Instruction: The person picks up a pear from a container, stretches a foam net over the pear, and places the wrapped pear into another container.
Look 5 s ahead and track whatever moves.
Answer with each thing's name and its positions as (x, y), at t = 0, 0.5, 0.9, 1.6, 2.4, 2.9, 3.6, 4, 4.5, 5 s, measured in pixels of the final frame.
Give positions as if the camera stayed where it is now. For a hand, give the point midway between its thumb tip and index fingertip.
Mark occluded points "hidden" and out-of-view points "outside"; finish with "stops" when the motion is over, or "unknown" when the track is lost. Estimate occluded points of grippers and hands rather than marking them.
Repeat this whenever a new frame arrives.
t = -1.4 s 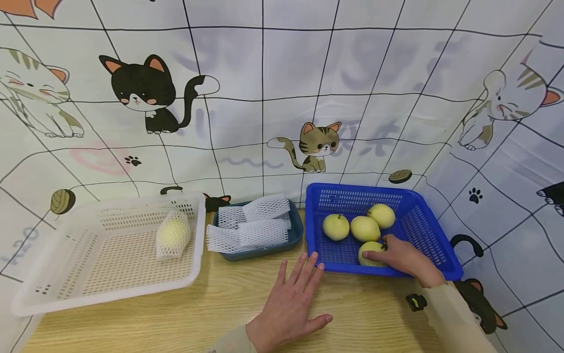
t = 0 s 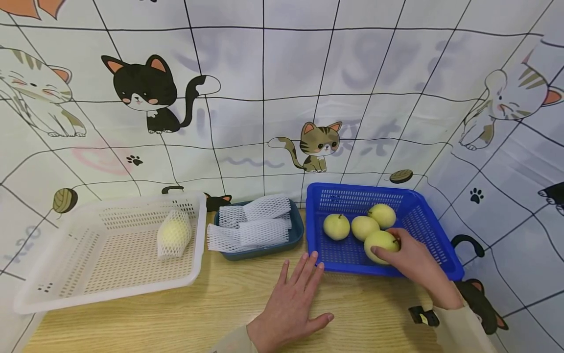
yellow pear: (381, 247) (367, 241) (346, 248) (306, 266) (277, 287) (273, 290) stops
left hand: (331, 291) (318, 281) (279, 262) (256, 255) (247, 253) (247, 253) (246, 230) (247, 227) (246, 225) (244, 217)
right hand: (384, 240) (372, 234) (351, 241) (309, 260) (276, 282) (271, 283) (271, 284) (280, 281) (283, 284) (286, 280)

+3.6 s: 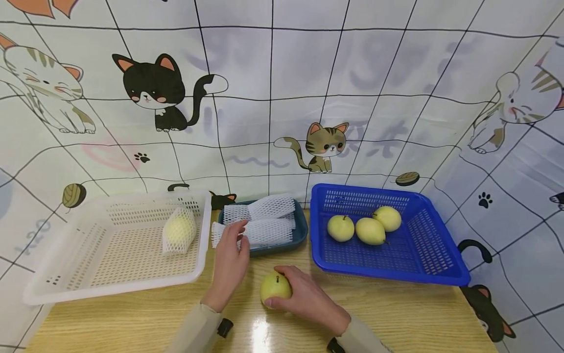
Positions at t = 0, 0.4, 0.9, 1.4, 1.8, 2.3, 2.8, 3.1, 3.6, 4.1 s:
white foam net sleeve: (269, 231) (269, 231) (269, 232) (266, 224) (271, 231) (279, 251) (290, 264) (290, 270) (278, 276) (279, 277)
left hand: (250, 229) (251, 226) (250, 224) (249, 216) (250, 218) (256, 224) (269, 232) (274, 234) stops
right hand: (274, 283) (283, 281) (286, 284) (290, 280) (309, 265) (330, 240) (304, 234) (289, 237) (280, 241) (281, 249)

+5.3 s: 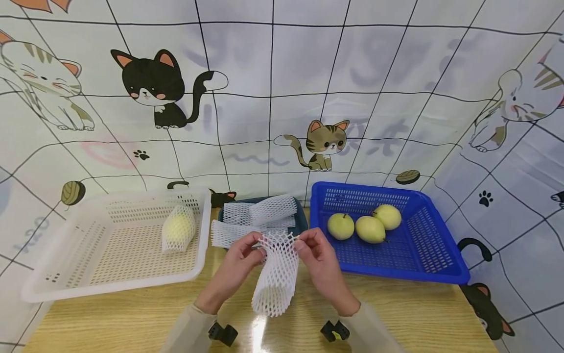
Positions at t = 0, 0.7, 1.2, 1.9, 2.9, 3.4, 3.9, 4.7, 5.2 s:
left hand: (270, 251) (261, 261) (265, 263) (266, 265) (263, 268) (263, 269) (262, 272) (259, 276) (261, 280)
right hand: (301, 244) (292, 254) (289, 262) (290, 264) (294, 266) (294, 268) (295, 269) (295, 269) (296, 276)

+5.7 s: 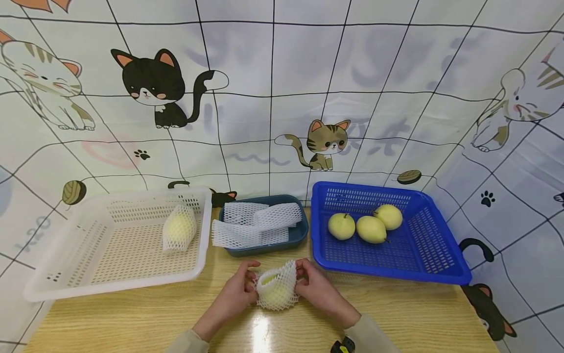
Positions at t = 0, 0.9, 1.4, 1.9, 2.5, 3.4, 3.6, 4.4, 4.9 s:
yellow pear: (277, 289) (277, 289) (277, 289) (277, 289) (277, 287) (275, 285) (273, 282) (268, 270) (267, 266)
white foam net sleeve: (277, 286) (278, 288) (278, 287) (278, 288) (277, 286) (275, 282) (270, 278) (267, 269) (266, 266)
left hand: (263, 281) (262, 280) (261, 282) (268, 286) (279, 285) (279, 283) (274, 277) (268, 264) (268, 259)
right hand: (297, 280) (298, 281) (298, 282) (301, 277) (288, 289) (286, 285) (288, 277) (289, 282) (289, 277)

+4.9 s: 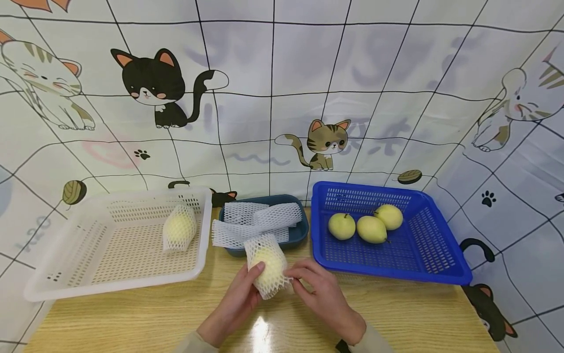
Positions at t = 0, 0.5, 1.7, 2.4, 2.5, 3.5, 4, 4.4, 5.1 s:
yellow pear: (267, 266) (267, 264) (278, 269) (280, 264) (280, 264) (278, 267) (276, 271) (266, 272) (248, 265)
white foam net sleeve: (266, 266) (267, 264) (278, 268) (280, 264) (280, 264) (278, 267) (276, 271) (266, 273) (248, 266)
left hand: (268, 259) (267, 258) (270, 274) (267, 273) (267, 273) (259, 263) (261, 253) (269, 261) (254, 257)
right hand: (289, 277) (288, 285) (289, 258) (288, 258) (288, 258) (288, 258) (284, 261) (287, 258) (284, 254)

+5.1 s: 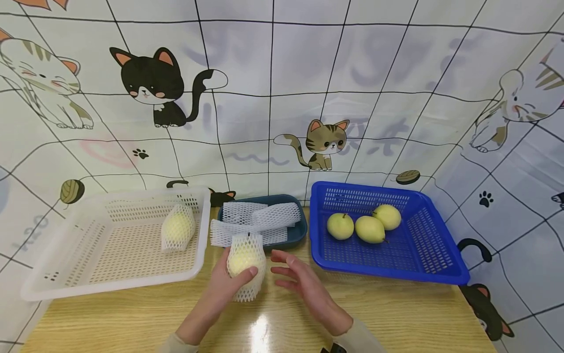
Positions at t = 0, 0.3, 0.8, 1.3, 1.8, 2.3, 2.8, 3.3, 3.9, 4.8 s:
yellow pear: (247, 265) (227, 258) (178, 245) (149, 225) (142, 208) (138, 223) (145, 229) stops
white foam net sleeve: (247, 266) (227, 259) (178, 245) (149, 227) (141, 212) (137, 225) (145, 229) stops
left hand: (253, 256) (232, 249) (184, 237) (156, 221) (143, 205) (144, 220) (151, 223) (152, 221) (150, 217) (225, 208)
right hand: (283, 254) (274, 253) (229, 277) (206, 287) (203, 290) (202, 290) (202, 292) (201, 292) (221, 281) (319, 251)

